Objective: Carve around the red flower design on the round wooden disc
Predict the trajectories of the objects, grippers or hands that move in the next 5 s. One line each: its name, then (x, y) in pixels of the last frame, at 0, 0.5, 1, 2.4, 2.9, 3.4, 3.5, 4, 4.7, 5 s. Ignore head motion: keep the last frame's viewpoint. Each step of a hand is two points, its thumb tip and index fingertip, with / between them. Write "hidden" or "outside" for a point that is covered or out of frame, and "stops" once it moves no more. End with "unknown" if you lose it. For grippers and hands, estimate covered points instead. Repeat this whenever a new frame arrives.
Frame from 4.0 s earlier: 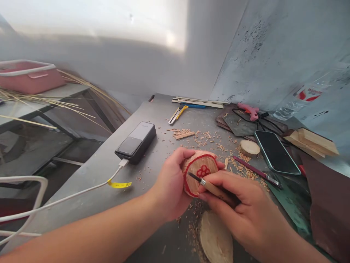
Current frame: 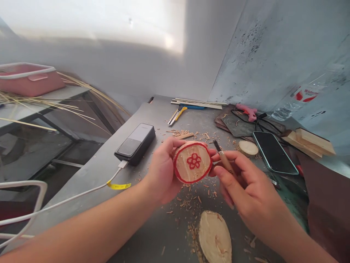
wooden disc with red flower design: (193, 162) (202, 160) (192, 155) (192, 159) (208, 190) (212, 215) (212, 218) (223, 244) (228, 245) (228, 240)
wood-handled carving knife: (227, 164) (227, 164) (231, 184) (221, 190) (265, 181) (229, 191) (236, 192) (252, 186) (263, 189) (265, 187)
left hand: (187, 140)/(206, 142) (197, 140)/(221, 148) (186, 127)/(211, 136) (187, 130)/(202, 139) (213, 153)/(229, 177) (221, 187)/(222, 190) (219, 201)/(223, 189) outside/(230, 223) outside/(226, 234) outside/(232, 225)
right hand: (214, 167)/(213, 163) (218, 159)/(210, 167) (227, 189)/(211, 177) (218, 192)/(206, 192) (263, 157)/(263, 167) (229, 161)/(227, 178) (234, 156)/(232, 175) (247, 147)/(247, 171) (266, 145)/(272, 183) (288, 144)/(278, 190)

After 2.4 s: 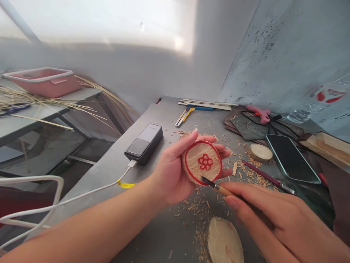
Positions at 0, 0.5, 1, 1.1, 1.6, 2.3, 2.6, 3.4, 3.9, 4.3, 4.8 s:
wooden disc with red flower design: (203, 162) (219, 196) (224, 223) (224, 226) (236, 256) (241, 257) (241, 251) stops
wood-handled carving knife: (234, 197) (287, 191) (244, 199) (252, 201) (270, 195) (285, 200) (287, 198) (267, 188) (255, 188) (267, 190) (270, 193)
left hand: (197, 132)/(214, 141) (225, 157)/(242, 184) (233, 194)/(234, 196) (231, 208)/(236, 196) outside/(243, 233) outside/(238, 244) outside/(244, 236) outside/(244, 238) outside/(236, 241) outside/(236, 243) outside/(245, 242)
right hand: (230, 199)/(217, 197) (285, 164)/(284, 175) (243, 166)/(241, 184) (250, 162)/(246, 181) (264, 152)/(264, 178) (290, 151)/(295, 194) (317, 150)/(302, 202) (286, 145)/(280, 192) (256, 152)/(263, 181) (277, 151)/(281, 185) (279, 156)/(283, 197)

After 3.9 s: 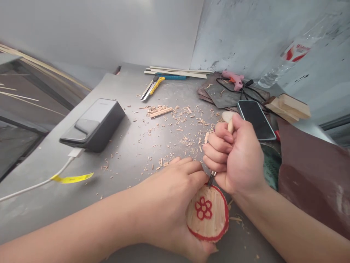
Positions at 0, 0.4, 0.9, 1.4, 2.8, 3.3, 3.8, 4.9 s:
wood-handled carving knife: (222, 151) (231, 151) (232, 153) (219, 156) (229, 174) (213, 181) (237, 152) (221, 139)
left hand: (217, 258)/(202, 203) (216, 261)/(203, 204) (216, 253)/(211, 201) (216, 257)/(202, 205) outside/(205, 200) (221, 260)/(215, 197) outside/(206, 193) (226, 257)/(209, 199)
right hand: (225, 112)/(230, 143) (244, 101)/(246, 143) (244, 103)/(245, 154) (222, 116)/(229, 143) (210, 182)/(233, 188) (207, 180)/(215, 194) (232, 116)/(234, 166) (211, 120)/(211, 153)

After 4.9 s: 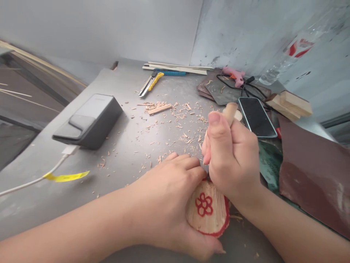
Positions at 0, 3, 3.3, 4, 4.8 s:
wooden disc with red flower design: (206, 207) (208, 207) (208, 207) (208, 206) (191, 149)
wood-handled carving knife: (223, 135) (222, 137) (214, 138) (216, 144) (257, 107)
left hand: (227, 257)/(209, 197) (227, 252)/(215, 196) (225, 248)/(213, 194) (225, 250)/(201, 199) (211, 181)/(197, 129)
right hand: (213, 114)/(212, 150) (213, 117)/(214, 153) (203, 113)/(206, 146) (208, 106)/(211, 139) (247, 83)/(248, 102)

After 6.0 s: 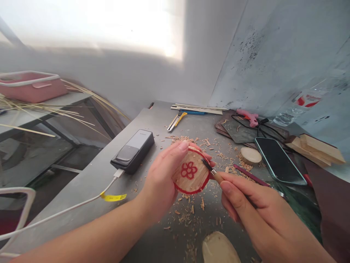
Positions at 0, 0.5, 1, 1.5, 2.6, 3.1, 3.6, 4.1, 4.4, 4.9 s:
wooden disc with red flower design: (191, 170) (192, 169) (196, 170) (200, 163) (196, 169) (197, 168) (201, 172) (209, 181) (207, 185) (199, 182)
wood-handled carving knife: (225, 185) (225, 183) (227, 181) (235, 174) (226, 177) (226, 176) (238, 172) (233, 172) (235, 179) (230, 195)
left hand: (192, 140)/(200, 153) (190, 140)/(203, 148) (196, 144)/(205, 149) (214, 157)/(207, 149) (206, 168)/(204, 168) (207, 171)/(203, 169) (212, 176)/(206, 166) (221, 172)/(222, 173) (214, 159)/(228, 172) (200, 147)/(223, 165)
right hand: (219, 182)/(226, 212) (218, 179)/(210, 194) (221, 179)/(208, 163) (225, 171)/(212, 159) (218, 174)/(206, 160) (220, 174)/(205, 162) (229, 171)/(226, 167) (223, 166)/(220, 177) (216, 177)/(216, 177) (221, 193)/(221, 211)

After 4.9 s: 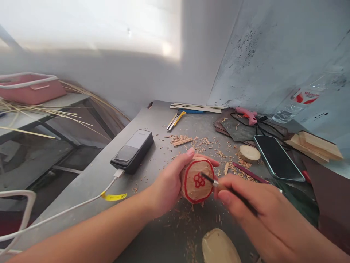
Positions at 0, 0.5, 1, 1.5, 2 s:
wood-handled carving knife: (229, 192) (222, 209) (220, 200) (213, 205) (221, 193)
left hand: (198, 146)/(221, 163) (201, 150)/(218, 167) (195, 153)/(224, 166) (191, 151)/(215, 160) (193, 151)/(219, 165)
right hand: (219, 191)/(219, 208) (210, 205)/(214, 227) (218, 195)/(215, 222) (205, 190)/(207, 230) (211, 190)/(212, 205)

